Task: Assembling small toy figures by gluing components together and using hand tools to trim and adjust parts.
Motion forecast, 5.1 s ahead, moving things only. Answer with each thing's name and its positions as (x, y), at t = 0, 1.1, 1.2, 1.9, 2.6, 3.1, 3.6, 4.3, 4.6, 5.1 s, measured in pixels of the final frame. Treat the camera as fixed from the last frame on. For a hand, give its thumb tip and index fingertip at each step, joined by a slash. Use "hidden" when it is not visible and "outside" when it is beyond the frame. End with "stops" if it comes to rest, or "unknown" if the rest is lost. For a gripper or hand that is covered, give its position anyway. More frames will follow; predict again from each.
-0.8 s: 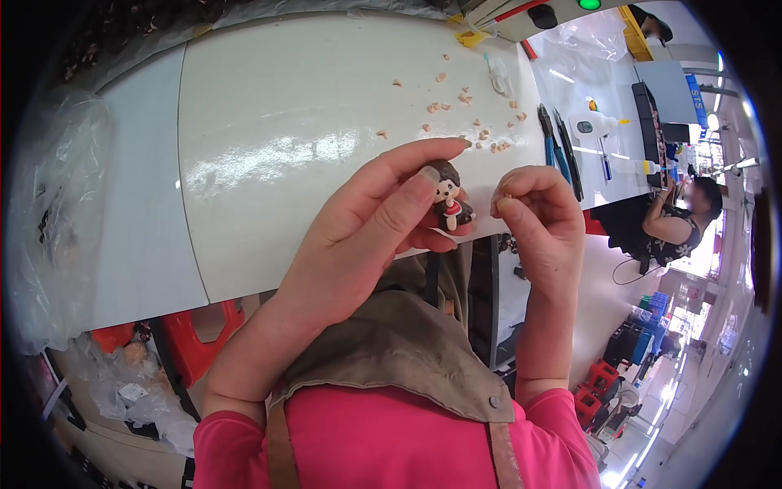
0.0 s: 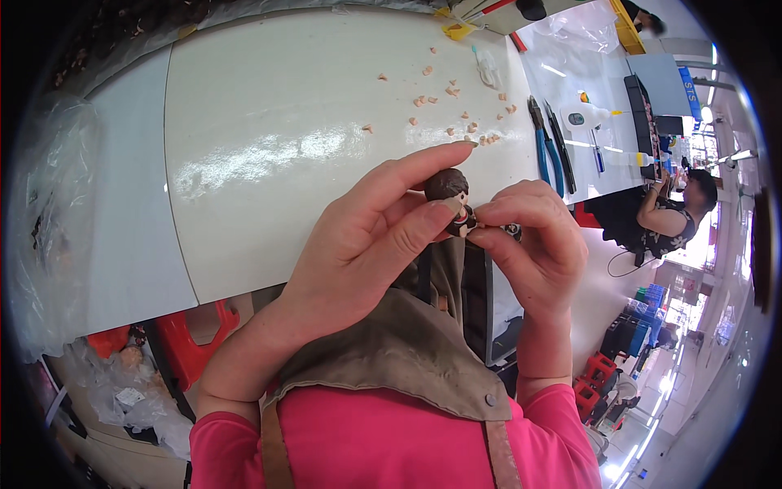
small brown monkey toy figure: (452, 203) (457, 215) (457, 215) (457, 212) (454, 210) (447, 217) (449, 203) (449, 209) (447, 211) (452, 220)
left hand: (440, 210)/(456, 149) (444, 219)/(463, 169) (443, 220)/(463, 170) (444, 212)/(464, 172) (444, 193)/(466, 179) (434, 188)/(460, 186) (430, 188)/(460, 166) (436, 195)/(459, 176) (429, 200)/(457, 171) (437, 218)/(459, 173)
right hand: (471, 236)/(485, 210) (466, 253)/(484, 226) (466, 253)/(484, 226) (462, 250)/(482, 224) (485, 230)/(488, 213) (474, 230)/(475, 222) (470, 233)/(476, 211) (480, 230)/(490, 225) (472, 246)/(479, 235) (485, 236)/(493, 221)

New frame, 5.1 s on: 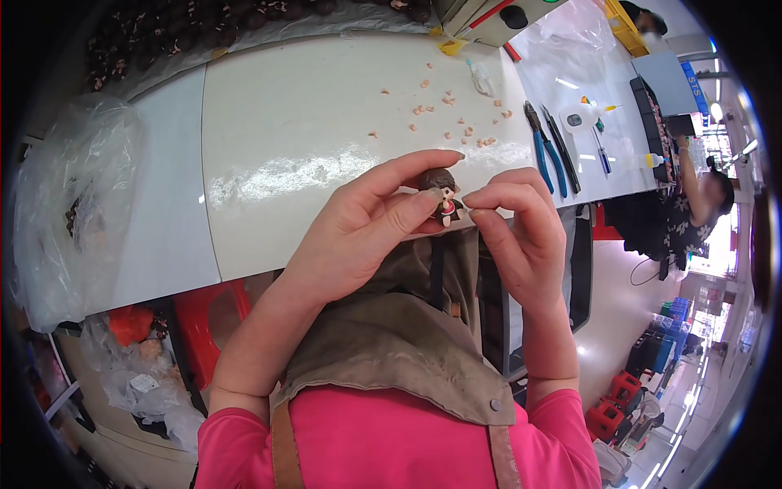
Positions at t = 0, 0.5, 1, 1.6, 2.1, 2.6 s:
left hand: (428, 194)/(448, 161) (431, 188)/(448, 160) (425, 188)/(439, 159) (429, 191)/(445, 158) (439, 194)/(453, 161) (445, 191)/(457, 167)
right hand: (475, 213)/(477, 196) (471, 212)/(471, 201) (466, 210)/(468, 201) (487, 212)/(485, 198) (465, 228)/(472, 212) (469, 233)/(493, 212)

